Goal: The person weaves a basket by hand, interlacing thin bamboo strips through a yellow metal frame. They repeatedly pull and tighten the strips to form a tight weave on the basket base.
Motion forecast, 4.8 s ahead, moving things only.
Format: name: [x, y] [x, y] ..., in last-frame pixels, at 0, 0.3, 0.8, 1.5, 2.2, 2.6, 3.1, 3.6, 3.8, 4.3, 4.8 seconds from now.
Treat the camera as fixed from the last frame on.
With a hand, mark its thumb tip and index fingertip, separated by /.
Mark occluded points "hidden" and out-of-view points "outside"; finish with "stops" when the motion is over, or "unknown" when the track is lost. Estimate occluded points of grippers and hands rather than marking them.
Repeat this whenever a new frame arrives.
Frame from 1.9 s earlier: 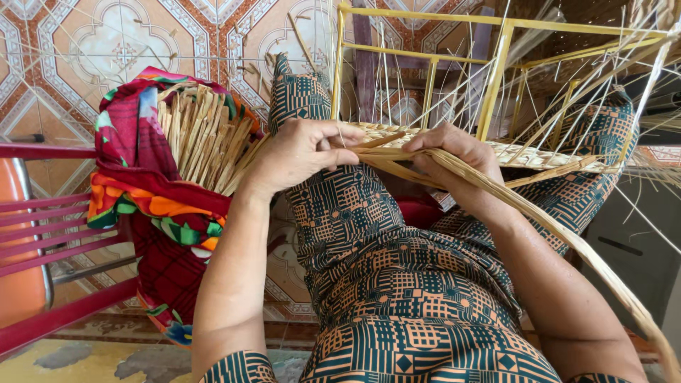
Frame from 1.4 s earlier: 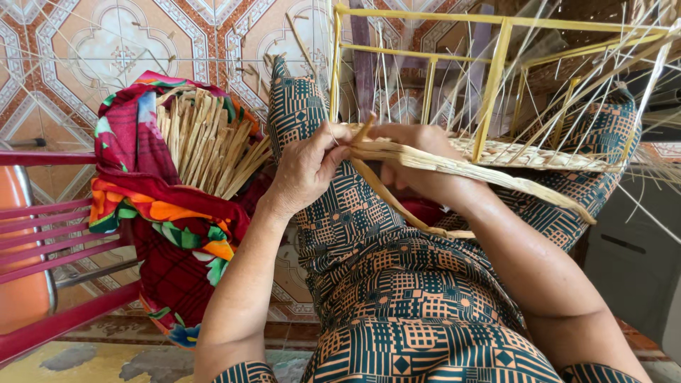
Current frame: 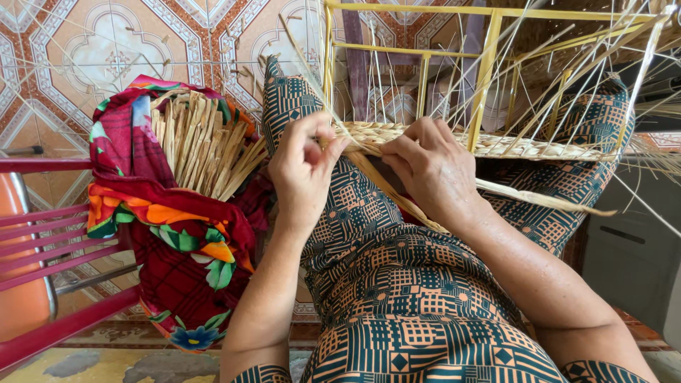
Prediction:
long pale dried weaving strip: [500, 189] [496, 188] [458, 167] [454, 243] [431, 197] [443, 208] [421, 188] [518, 159] [511, 99] [522, 82] [442, 168]
golden-brown dried weaving strip: [399, 199] [384, 183] [436, 145] [428, 208] [519, 210] [423, 159] [423, 152] [402, 149] [402, 154] [431, 191] [429, 210]
left hand: [352, 142]/[343, 121] [362, 142]/[354, 127] [369, 150]/[368, 133] [366, 153]/[367, 146] [377, 138]/[382, 133] [390, 143]/[395, 137] [377, 153]/[367, 135] [389, 149]/[386, 139] [382, 142]/[377, 135] [387, 137]/[386, 135] [403, 143]/[407, 134]
right hand: [386, 159]/[391, 149] [386, 193]/[394, 179] [456, 144]/[459, 134] [404, 135]/[404, 107] [421, 136]/[409, 129] [428, 172]/[438, 155] [404, 185]/[417, 161] [404, 161]/[408, 145] [412, 156]/[415, 148] [455, 146]/[442, 144] [444, 175]/[462, 155]

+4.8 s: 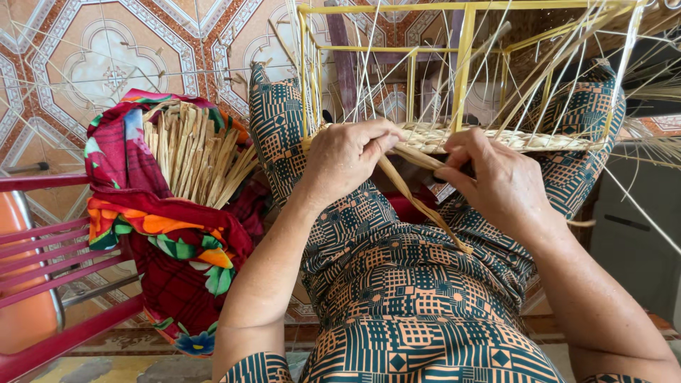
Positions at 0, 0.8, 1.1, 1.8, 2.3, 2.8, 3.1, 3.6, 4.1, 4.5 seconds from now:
long pale dried weaving strip: [436, 165] [426, 157] [436, 165] [523, 220] [425, 176] [446, 206] [432, 197] [513, 61] [516, 61] [461, 166]
golden-brown dried weaving strip: [426, 207] [420, 202] [420, 202] [471, 137] [437, 138] [501, 177] [456, 154] [418, 161] [451, 198] [454, 205]
left hand: [396, 141]/[399, 132] [306, 120]/[298, 124] [355, 158]/[343, 145] [380, 141]/[378, 134] [401, 136]/[402, 134] [405, 176]/[376, 150] [406, 146]/[396, 131] [403, 142]/[398, 138] [403, 135]/[400, 128] [414, 149]/[418, 141]
right hand: [439, 171]/[456, 150] [440, 165]/[451, 160] [437, 187]/[445, 173] [418, 158]/[412, 136] [429, 139]/[438, 127] [485, 165]/[471, 164] [443, 210]/[438, 197] [440, 163]/[434, 147] [467, 139]/[457, 138] [468, 169]/[486, 139]

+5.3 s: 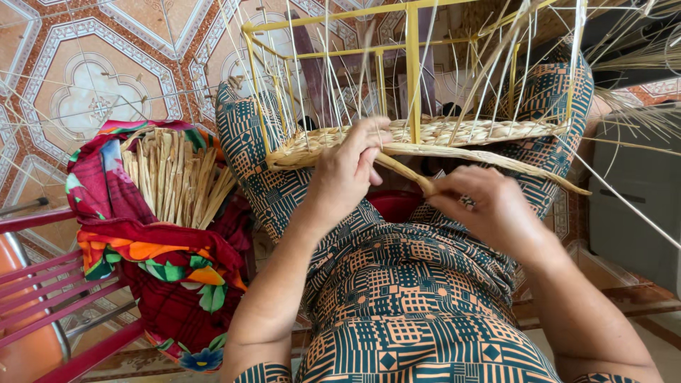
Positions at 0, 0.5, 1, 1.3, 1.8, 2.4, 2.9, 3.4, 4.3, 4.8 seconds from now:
yellow metal basket frame with woven base: [413, 79] [412, 77] [412, 78] [410, 76] [408, 78] [407, 80] [405, 82] [404, 77] [393, 83] [389, 81]
long pale dried weaving strip: [484, 157] [400, 164] [415, 173] [419, 179] [431, 199] [443, 47] [395, 2] [424, 53] [565, 132] [552, 115]
golden-brown dried weaving strip: [420, 183] [441, 148] [483, 92] [463, 148] [461, 154] [499, 157] [432, 153] [439, 154] [450, 168] [450, 113]
left hand: [382, 150]/[381, 125] [382, 143]/[381, 139] [403, 137]/[402, 131] [404, 158]/[388, 136] [398, 140]/[393, 128] [408, 146]/[394, 144] [405, 125]/[402, 131] [400, 157]/[388, 125] [389, 147]/[400, 128] [410, 138]/[407, 132]
right hand: [434, 203]/[435, 188] [412, 149]/[408, 136] [417, 138]/[432, 128] [421, 140]/[435, 141] [447, 208]/[439, 205] [414, 125]/[413, 107] [415, 87]/[420, 53] [449, 83]/[440, 57] [466, 182]/[468, 159] [489, 142]/[468, 140]

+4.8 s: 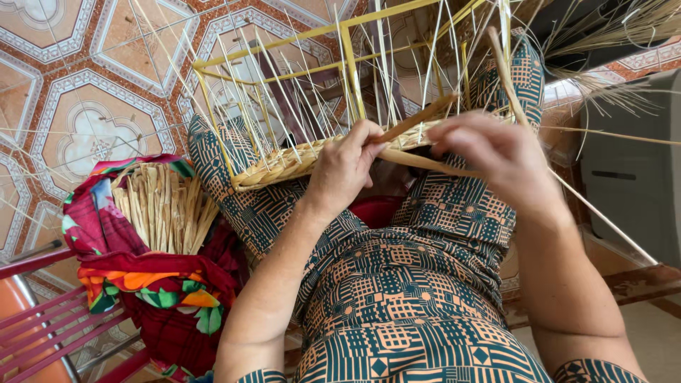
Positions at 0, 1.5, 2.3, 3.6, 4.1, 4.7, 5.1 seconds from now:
long pale dried weaving strip: [515, 106] [432, 189] [420, 187] [479, 75] [554, 151] [557, 119] [561, 116]
golden-brown dried weaving strip: [420, 116] [426, 157] [428, 146] [410, 155] [412, 161] [428, 119] [412, 160]
left hand: [384, 145]/[380, 140] [344, 89]/[331, 79] [389, 174]/[373, 143] [397, 129]/[396, 130] [391, 151]/[379, 133] [411, 141]/[408, 136] [405, 156]/[402, 145]
right hand: [452, 141]/[434, 141] [488, 215]/[483, 174] [429, 213]/[427, 180] [426, 136]/[424, 108] [449, 149]/[457, 141] [444, 138]/[438, 116] [423, 136]/[429, 117]

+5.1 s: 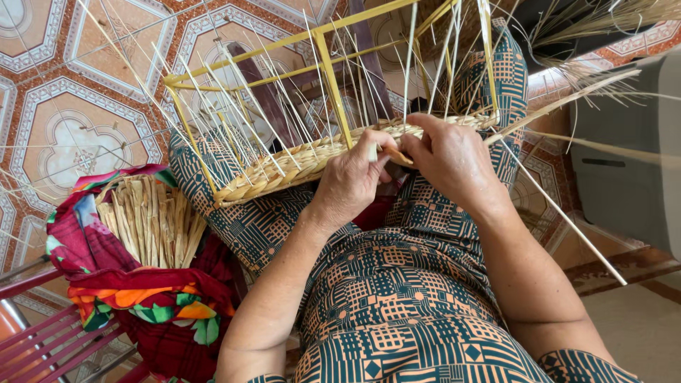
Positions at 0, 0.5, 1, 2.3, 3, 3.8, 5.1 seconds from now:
long pale dried weaving strip: [537, 115] [519, 111] [514, 110] [442, 184] [442, 184] [442, 184] [439, 174]
golden-brown dried weaving strip: [399, 157] [409, 129] [413, 156] hidden hidden hidden hidden
left hand: [389, 157]/[386, 147] [394, 137]/[392, 138] [404, 135]/[411, 127] [140, 209]/[137, 206] [149, 191]/[142, 194] [216, 198]/[215, 187] [392, 162]/[385, 156]
right hand: [406, 137]/[411, 118] [415, 147]/[417, 128] [423, 139]/[438, 141] [516, 202]/[515, 198] [506, 188]/[498, 162] [402, 223]/[389, 190] [424, 146]/[425, 136]

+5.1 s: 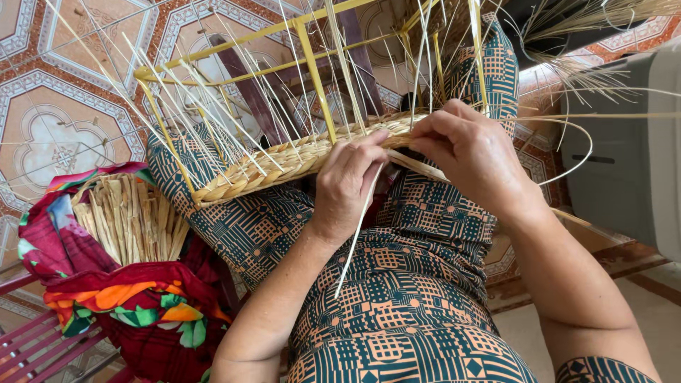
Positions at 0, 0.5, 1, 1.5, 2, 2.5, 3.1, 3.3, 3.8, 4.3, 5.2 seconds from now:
long pale dried weaving strip: [436, 173] [516, 181] [419, 174] [461, 102] [488, 118] [480, 165] [497, 137] [462, 134] [500, 97] [579, 147] [472, 123]
left hand: [387, 160]/[380, 155] [390, 156]/[383, 152] [389, 141]/[385, 132] [394, 135]/[388, 131] [391, 140]/[384, 131] [389, 144]/[390, 132] [393, 130]/[387, 132] [394, 128]/[387, 131] [401, 135]/[399, 133] [411, 151]/[401, 132] [401, 132]/[401, 128]
right hand: [421, 144]/[422, 133] [392, 146]/[402, 133] [431, 181]/[437, 171] [470, 179]/[466, 140] [419, 170]/[420, 151] [409, 127]/[415, 110] [431, 140]/[422, 145] [438, 160]/[444, 114] [441, 146]/[442, 124] [452, 131]/[464, 128] [474, 72]/[472, 75]

